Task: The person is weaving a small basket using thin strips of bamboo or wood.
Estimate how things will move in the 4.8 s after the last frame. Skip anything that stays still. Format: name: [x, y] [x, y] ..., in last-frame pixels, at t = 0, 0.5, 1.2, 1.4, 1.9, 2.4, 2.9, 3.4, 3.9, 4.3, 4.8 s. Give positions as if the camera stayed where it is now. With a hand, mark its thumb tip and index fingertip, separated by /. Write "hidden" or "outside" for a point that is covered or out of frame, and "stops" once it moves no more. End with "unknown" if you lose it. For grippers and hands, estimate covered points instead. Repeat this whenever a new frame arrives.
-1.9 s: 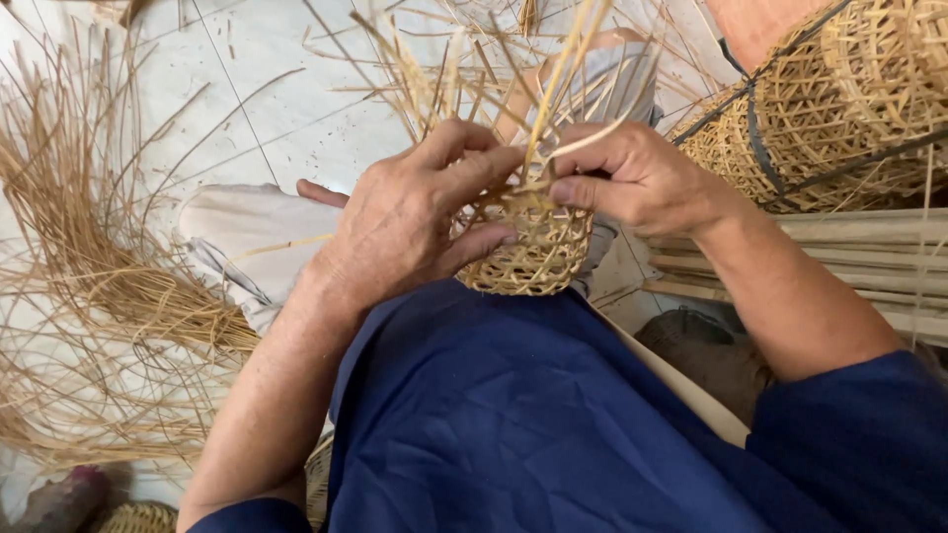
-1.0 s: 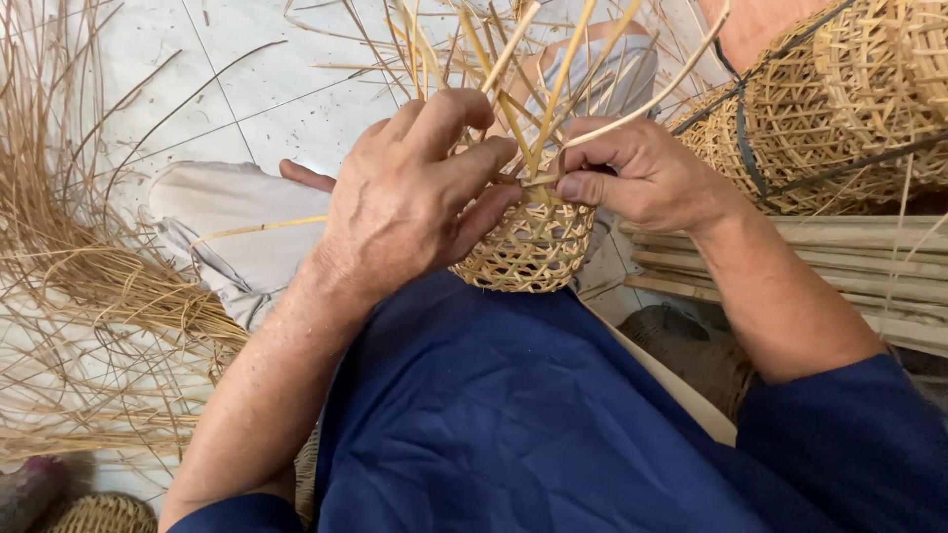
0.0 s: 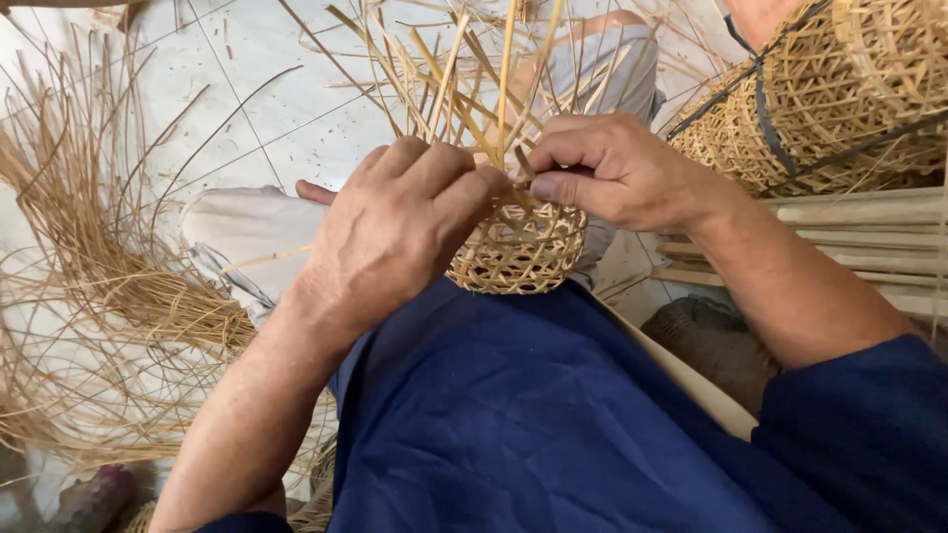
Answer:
small woven bamboo basket: [518, 232] [518, 234] [514, 235] [512, 236] [520, 239] [532, 234] [528, 239] [542, 246] [536, 239] [528, 233] [535, 231]
left hand: [493, 200]/[501, 180] [485, 176]/[450, 197] [502, 168]/[511, 164] [501, 146]/[473, 166] [493, 183]/[508, 166] [497, 188]/[512, 164] [505, 189]/[526, 168] [539, 192]/[549, 171] [518, 186]/[517, 169] [499, 179]/[494, 182] [525, 189]/[529, 172]
right hand: [533, 186]/[540, 194] [528, 193]/[537, 201] [528, 192]/[524, 195] [530, 188]/[516, 188] [531, 186]/[534, 195] [585, 151]/[558, 121] [545, 162]/[552, 160] [548, 193]/[548, 175] [565, 156]/[566, 172] [535, 223]/[536, 161] [556, 232]/[557, 179]

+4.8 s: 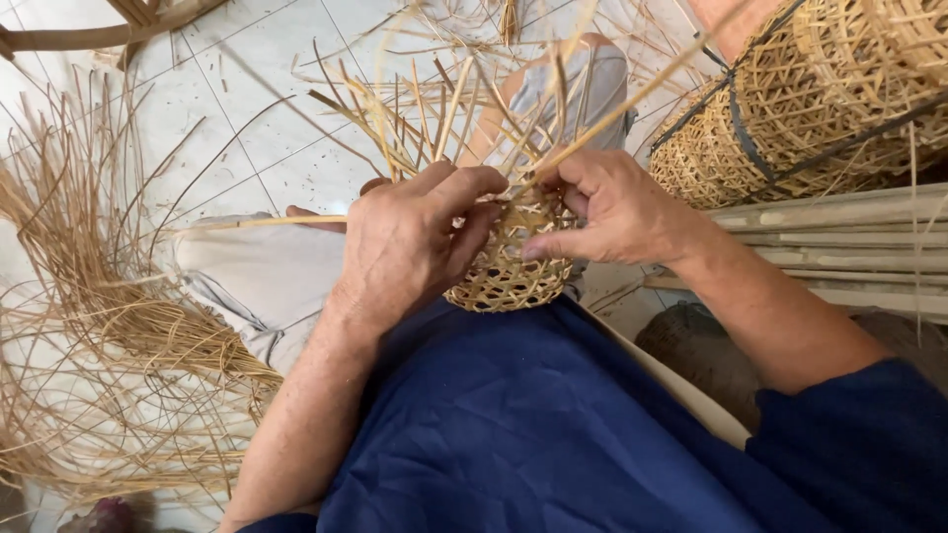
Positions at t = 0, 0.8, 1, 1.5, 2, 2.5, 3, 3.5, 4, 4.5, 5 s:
small woven bamboo basket: [508, 247] [507, 259] [508, 259] [504, 251] [514, 250] [512, 256] [522, 261] [524, 256] [523, 256] [517, 253] [509, 256]
left hand: [493, 208]/[496, 192] [482, 217]/[508, 214] [485, 222]/[503, 216] [477, 217]/[480, 212] [481, 222]/[482, 224] [490, 222]/[469, 229] [517, 253]/[480, 249] [524, 230]/[499, 215] [518, 224]/[488, 233] [495, 221]/[492, 204] [483, 207]/[465, 215]
right hand: [531, 247]/[529, 197] [533, 194]/[521, 212] [535, 193]/[538, 218] [544, 159]/[519, 185] [535, 153]/[510, 180] [525, 166]/[505, 195] [536, 178]/[517, 210] [542, 168]/[524, 195] [537, 173]/[521, 197] [538, 172]/[532, 195] [540, 178]/[528, 205]

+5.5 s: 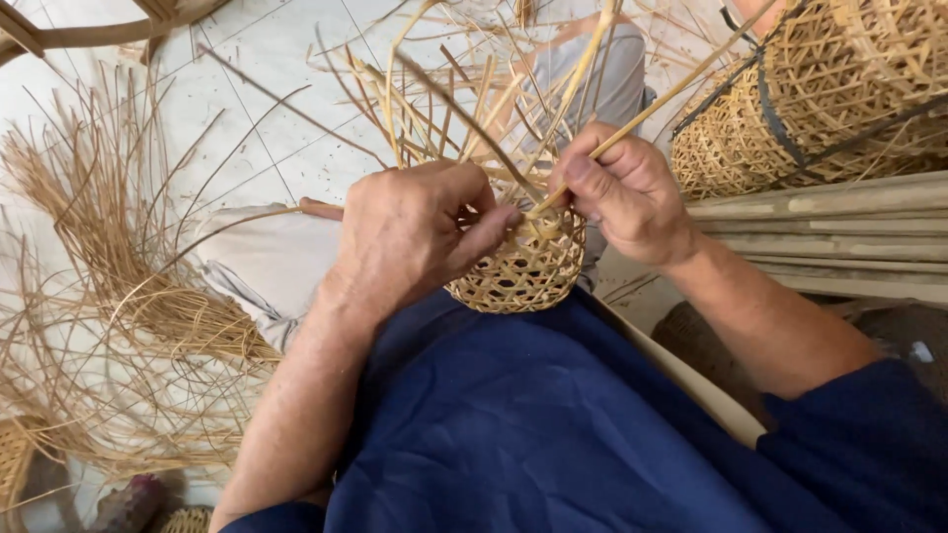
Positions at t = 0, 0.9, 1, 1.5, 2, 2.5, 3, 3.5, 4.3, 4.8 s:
small woven bamboo basket: [515, 252] [520, 251] [516, 251] [516, 256] [512, 259] [509, 258] [503, 253] [503, 273] [477, 256] [473, 245]
left hand: [516, 209]/[479, 221] [501, 216]/[501, 196] [497, 219]/[499, 200] [505, 227]/[498, 218] [489, 231]/[481, 228] [483, 234]/[484, 224] [479, 218]/[477, 216] [499, 297]/[465, 255] [413, 246]/[422, 207] [403, 231]/[417, 208]
right hand: [574, 168]/[560, 193] [540, 209]/[533, 221] [537, 208]/[539, 227] [556, 222]/[542, 224] [533, 250]/[537, 230] [530, 217]/[548, 236] [518, 227]/[526, 220] [527, 272]/[542, 270] [474, 235]/[506, 250] [479, 222]/[484, 232]

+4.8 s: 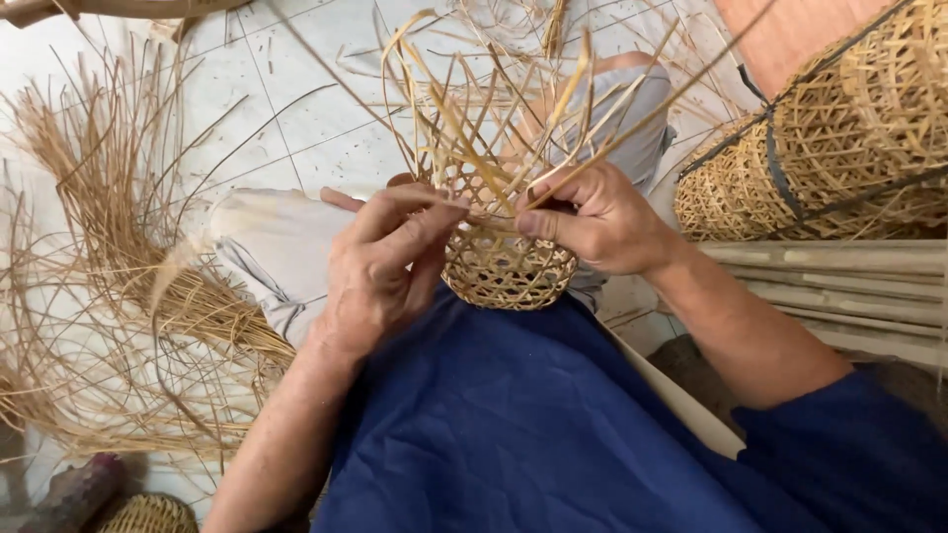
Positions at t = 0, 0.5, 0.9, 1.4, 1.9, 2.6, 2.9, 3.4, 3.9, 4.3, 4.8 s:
small woven bamboo basket: [507, 247] [508, 258] [513, 255] [514, 254] [535, 265] [514, 246] [508, 247] [510, 250] [530, 255] stops
left hand: [443, 224]/[462, 205] [468, 214]/[471, 191] [447, 210]/[439, 222] [473, 291]/[446, 308] [507, 222]/[486, 242] [376, 251]/[365, 221] [289, 293]/[274, 259] [296, 292]/[263, 184] [500, 250]/[506, 209] [503, 239]/[494, 213] [497, 239]/[494, 204]
right hand: [514, 226]/[516, 237] [498, 230]/[502, 236] [501, 222]/[526, 246] [512, 230]/[510, 242] [506, 227]/[512, 239] [523, 232]/[519, 241] [516, 231]/[517, 240] [518, 235]/[514, 244] [546, 227]/[532, 233] [549, 231]/[538, 238] [537, 220]/[525, 226]

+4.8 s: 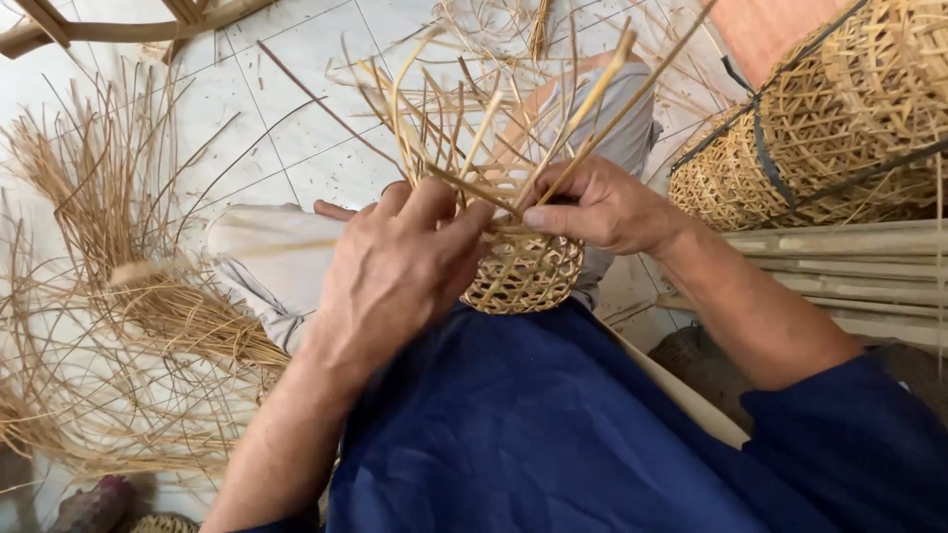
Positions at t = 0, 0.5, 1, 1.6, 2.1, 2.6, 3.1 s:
left hand: [486, 239]/[481, 205] [496, 239]/[507, 207] [504, 223]/[519, 177] [498, 243]/[509, 221] [505, 238]/[474, 246] [490, 235]/[499, 210] [497, 227]/[508, 209]
right hand: [526, 219]/[515, 225] [536, 224]/[505, 223] [522, 228]/[496, 227] [516, 242]/[543, 256] [510, 233]/[487, 245] [519, 221]/[505, 238] [519, 219]/[511, 234]

